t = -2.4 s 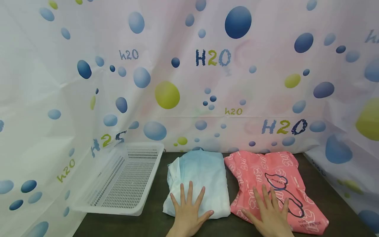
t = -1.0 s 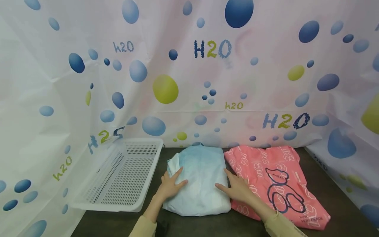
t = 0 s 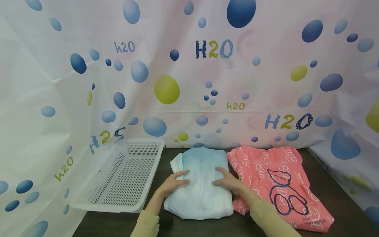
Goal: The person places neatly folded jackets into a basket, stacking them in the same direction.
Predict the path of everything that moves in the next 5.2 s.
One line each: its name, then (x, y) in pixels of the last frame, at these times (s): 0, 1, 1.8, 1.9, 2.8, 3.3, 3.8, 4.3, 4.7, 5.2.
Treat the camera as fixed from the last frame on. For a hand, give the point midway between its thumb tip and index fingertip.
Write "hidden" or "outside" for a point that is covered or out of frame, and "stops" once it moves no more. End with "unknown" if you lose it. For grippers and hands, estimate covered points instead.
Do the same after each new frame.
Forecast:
folded light blue jacket: (201, 182) (200, 185) (190, 174) (184, 172) (132, 160) (123, 162) (120, 171) (124, 175) stops
left hand: (189, 177) (190, 181) (181, 169) (174, 167) (121, 157) (111, 157) (107, 163) (116, 164) (121, 160) (134, 153)
right hand: (214, 176) (214, 179) (207, 166) (201, 163) (152, 151) (139, 154) (140, 163) (139, 166) (141, 165) (154, 163)

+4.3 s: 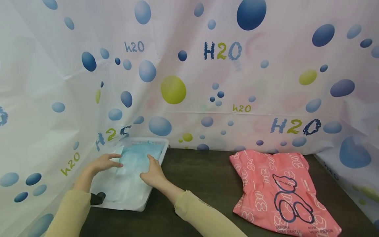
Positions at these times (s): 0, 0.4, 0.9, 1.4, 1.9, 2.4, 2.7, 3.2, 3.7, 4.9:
left hand: (121, 161) (126, 158) (139, 152) (157, 150) (195, 157) (230, 166) (243, 175) (254, 182) (260, 183) (258, 183)
right hand: (143, 165) (146, 164) (158, 163) (182, 164) (217, 165) (251, 170) (278, 177) (308, 186) (302, 187) (298, 192)

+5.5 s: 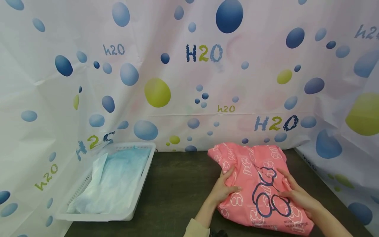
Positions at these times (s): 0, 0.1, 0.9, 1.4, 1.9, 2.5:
folded pink bear-print jacket: (258, 185) (255, 184) (209, 172) (177, 169) (148, 166) (117, 164)
left hand: (238, 175) (236, 174) (188, 166) (156, 164) (126, 160) (97, 154)
right hand: (278, 178) (276, 177) (229, 166) (198, 161) (170, 155) (140, 155)

